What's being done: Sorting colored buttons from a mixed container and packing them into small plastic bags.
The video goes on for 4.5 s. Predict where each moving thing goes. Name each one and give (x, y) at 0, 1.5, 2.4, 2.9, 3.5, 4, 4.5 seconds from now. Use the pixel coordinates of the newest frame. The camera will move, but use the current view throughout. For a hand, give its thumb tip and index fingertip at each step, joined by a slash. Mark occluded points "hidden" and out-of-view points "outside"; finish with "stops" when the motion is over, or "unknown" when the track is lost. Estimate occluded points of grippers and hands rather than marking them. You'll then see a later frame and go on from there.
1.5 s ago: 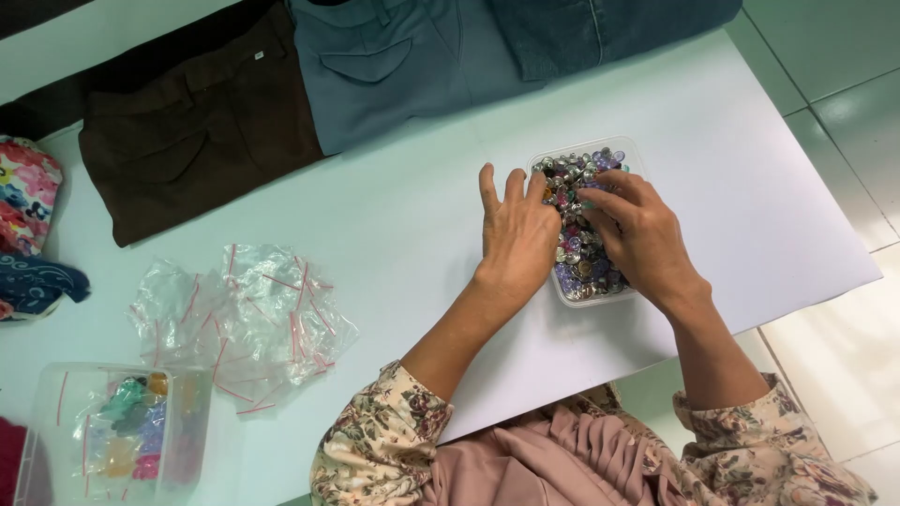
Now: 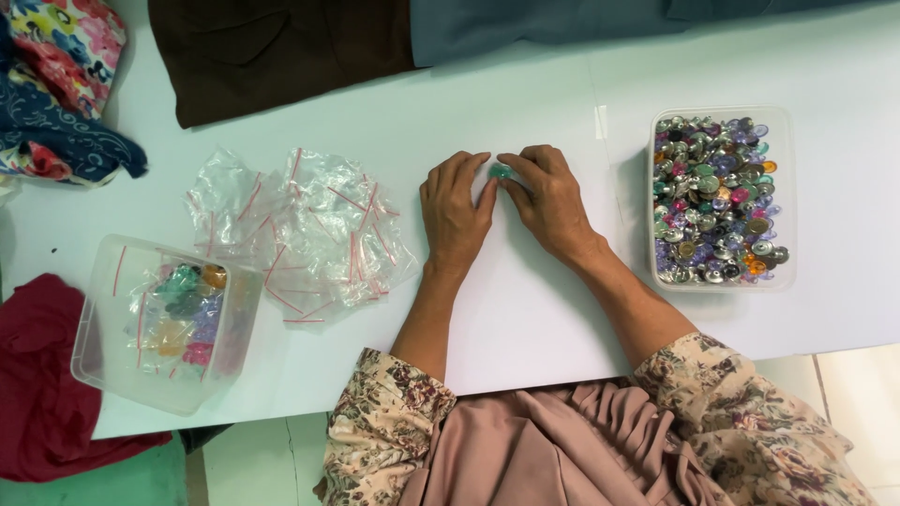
translucent teal button: hidden hidden (674, 187) (514, 197) (496, 207) stops
translucent teal button: hidden hidden hidden (578, 222) (509, 209) stops
left hand: (493, 180)/(486, 157) (652, 191)/(655, 186) (676, 194)/(672, 179) (514, 204)/(508, 192) (496, 215)/(491, 204) (500, 215)/(493, 191) (489, 201)/(496, 190)
right hand: (509, 178)/(503, 160) (707, 200)/(710, 178) (716, 176)/(726, 164) (578, 229)/(578, 210) (512, 212)/(510, 199) (513, 209)/(512, 192) (553, 266)/(542, 260)

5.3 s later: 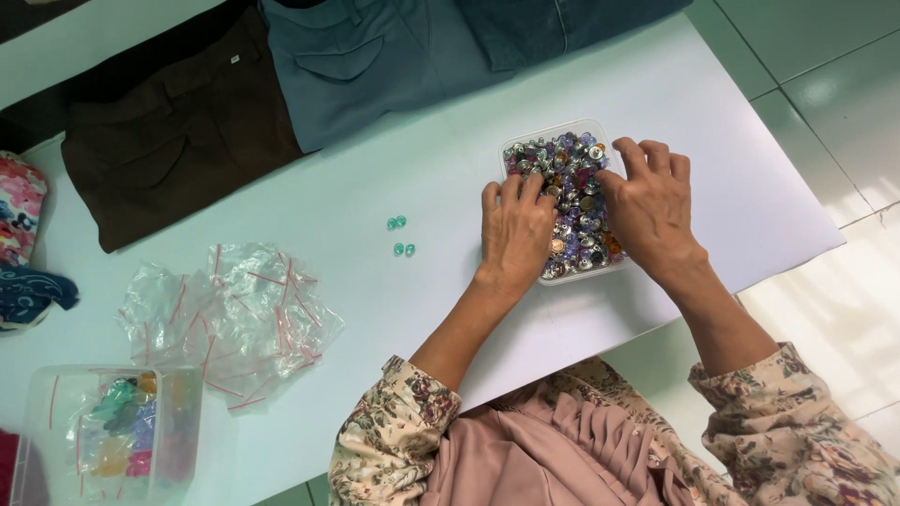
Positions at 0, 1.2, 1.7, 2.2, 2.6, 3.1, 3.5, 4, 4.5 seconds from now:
translucent teal button: hidden hidden hidden hidden (556, 215) (559, 214) (431, 257) (404, 268) (404, 267)
translucent teal button: hidden hidden hidden hidden hidden (582, 197) (459, 261) (415, 266) (415, 267)
left hand: (548, 212)/(550, 207) (547, 225)/(547, 215) (552, 213)/(553, 200) (563, 221)/(555, 213) (557, 221)/(555, 209) (559, 221)/(555, 205) (432, 263)/(423, 248) (406, 275)/(396, 263) (433, 266)/(433, 251)
right hand: (608, 182)/(607, 185) (602, 202)/(597, 192) (576, 208)/(577, 192) (589, 204)/(590, 195) (610, 166)/(600, 168) (579, 199)/(590, 186) (456, 269)/(452, 251) (419, 270)/(414, 259) (455, 288)/(446, 283)

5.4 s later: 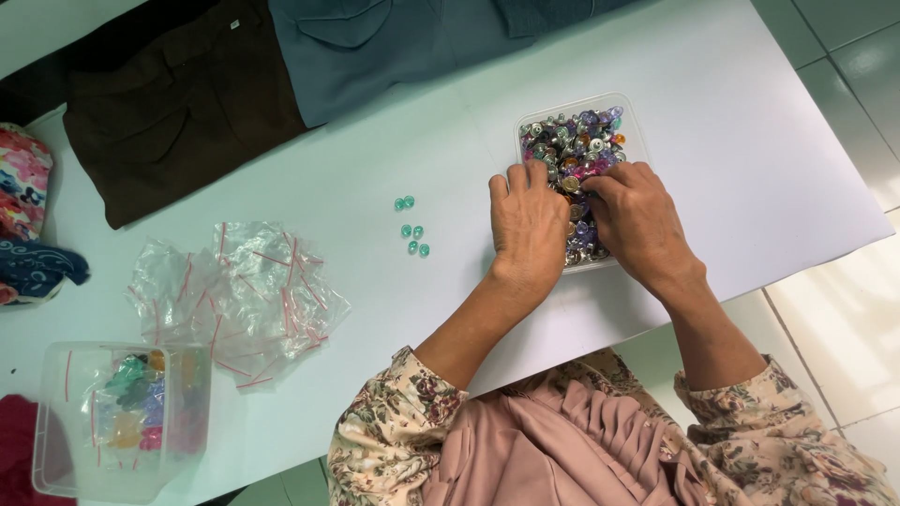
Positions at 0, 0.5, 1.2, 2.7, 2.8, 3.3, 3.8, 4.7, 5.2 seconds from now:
translucent teal button: hidden (553, 208) (419, 276) (405, 288) stops
left hand: (547, 223)/(539, 215) (557, 217)/(550, 201) (427, 281)/(411, 274) (543, 177)/(535, 158) (538, 171)/(530, 157) (549, 175)/(546, 163) (545, 165)/(551, 159) (585, 164)/(586, 171) (564, 139)/(560, 140)
right hand: (594, 199)/(586, 190) (597, 190)/(584, 170) (440, 270)/(423, 266) (558, 157)/(559, 129) (556, 165)/(558, 137) (582, 216)/(570, 197) (608, 178)/(567, 155) (651, 187)/(611, 186) (612, 155)/(589, 150)

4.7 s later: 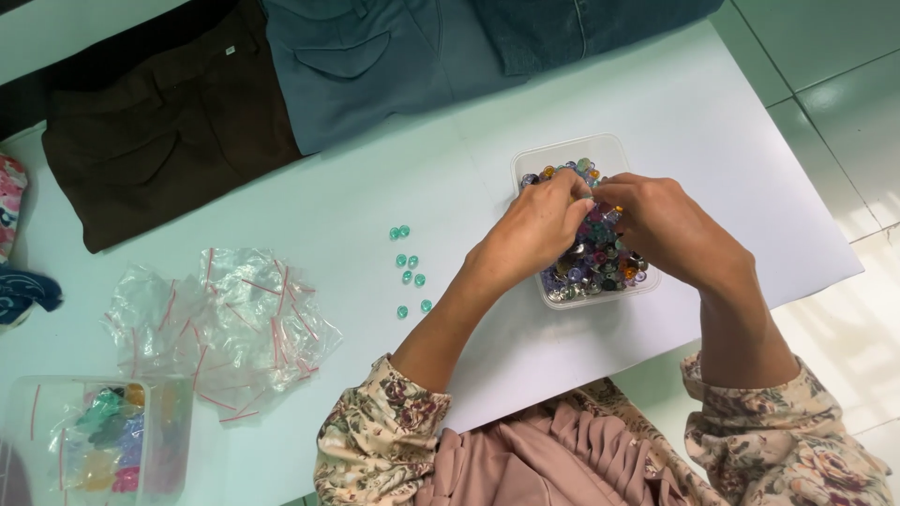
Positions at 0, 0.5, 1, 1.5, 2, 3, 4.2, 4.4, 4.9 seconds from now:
translucent teal button: hidden hidden (577, 177) (575, 192) (576, 208) hidden (413, 311) (428, 311) (420, 314)
left hand: (583, 201)/(583, 206) (559, 173)/(555, 173) (573, 183)/(572, 175) (576, 197)/(577, 187) (577, 215)/(577, 203) (568, 269)/(564, 245) (396, 328)/(389, 306) (405, 321)/(404, 305) (393, 325)/(394, 313)
right hand: (644, 223)/(606, 221) (605, 189)/(582, 183) (623, 202)/(586, 187) (607, 216)/(576, 200) (619, 225)/(599, 214) (583, 247)/(590, 241) (425, 313)/(418, 304) stops

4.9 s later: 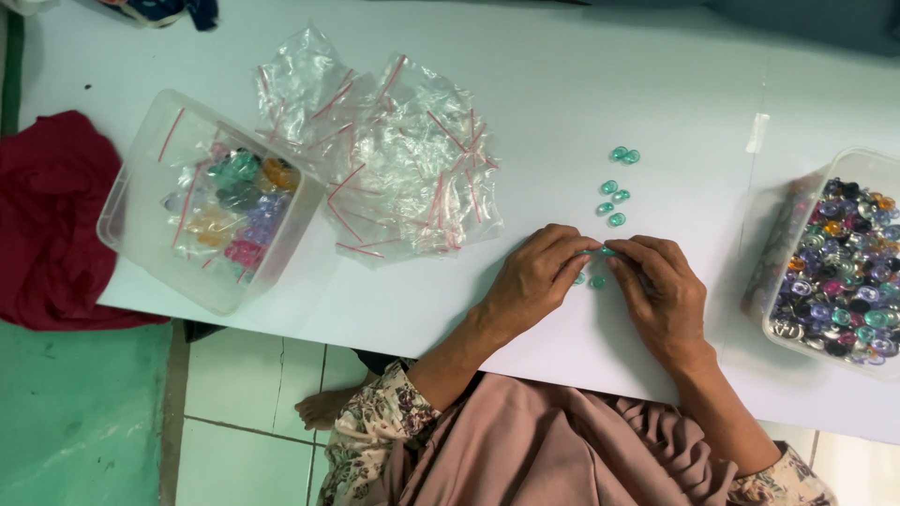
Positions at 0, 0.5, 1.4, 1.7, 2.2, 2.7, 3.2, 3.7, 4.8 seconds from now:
small clear zip bag with red seal: hidden hidden hidden (369, 179) (363, 180) (485, 210) (560, 273) (589, 302) (577, 334)
left hand: (588, 253)/(595, 241) (520, 252)/(529, 241) (371, 218)/(370, 206) (362, 219)/(362, 209) (354, 227)/(356, 222) (399, 286)/(419, 273) (512, 293)/(523, 279) (590, 317)/(567, 326) (601, 363)/(597, 296)
right hand: (615, 257)/(613, 244) (584, 247)/(575, 231) (416, 177)/(410, 171) (381, 182)/(380, 173) (371, 199)/(376, 188) (505, 230)/(506, 235) (612, 301)/(609, 276) (624, 323)/(619, 313) (585, 365)/(581, 362)

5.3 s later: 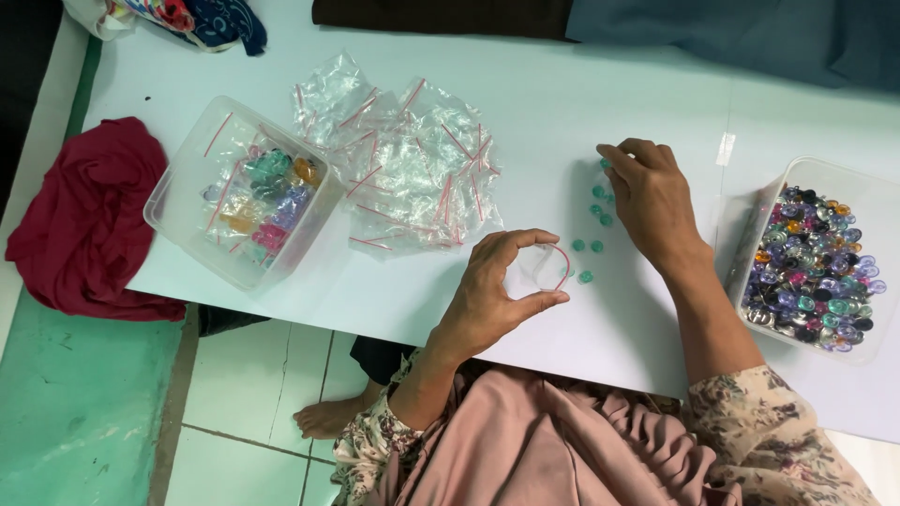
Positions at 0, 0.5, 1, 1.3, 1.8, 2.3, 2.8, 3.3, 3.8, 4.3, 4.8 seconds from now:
translucent teal button: (598, 191) (598, 191) (598, 191) (598, 191) (596, 195) (587, 213) hidden hidden hidden hidden hidden
translucent teal button: (609, 200) (609, 200) (609, 200) (609, 200) (601, 206) (592, 214) hidden hidden hidden hidden hidden
translucent teal button: (606, 219) (606, 219) (606, 219) (606, 219) (606, 219) (602, 219) (597, 218) (593, 218) (594, 211) (623, 198) (617, 207)
small clear zip bag with red seal: (544, 268) (547, 264) (547, 260) (548, 260) (546, 261) (548, 263) (551, 263) (554, 264) (554, 247) (572, 193) (577, 197)
left hand: (561, 300)/(551, 238) (566, 293)/(556, 235) (569, 289)/(556, 229) (567, 291)/(557, 230) (568, 291)/(557, 231) (567, 290)/(556, 233) (570, 294)/(560, 234) (577, 294)/(567, 234) (576, 279)/(568, 216) (587, 214)/(591, 157) (596, 216)/(592, 162)
right hand: (618, 172)/(605, 151) (612, 182)/(603, 169) (593, 241)/(578, 226) (618, 188)/(607, 179) (602, 197)/(597, 188) (591, 217)/(587, 207) (607, 222)/(596, 213) (598, 215)/(592, 208) (603, 209)/(596, 198) (627, 188)/(624, 173) (623, 197)/(616, 180)

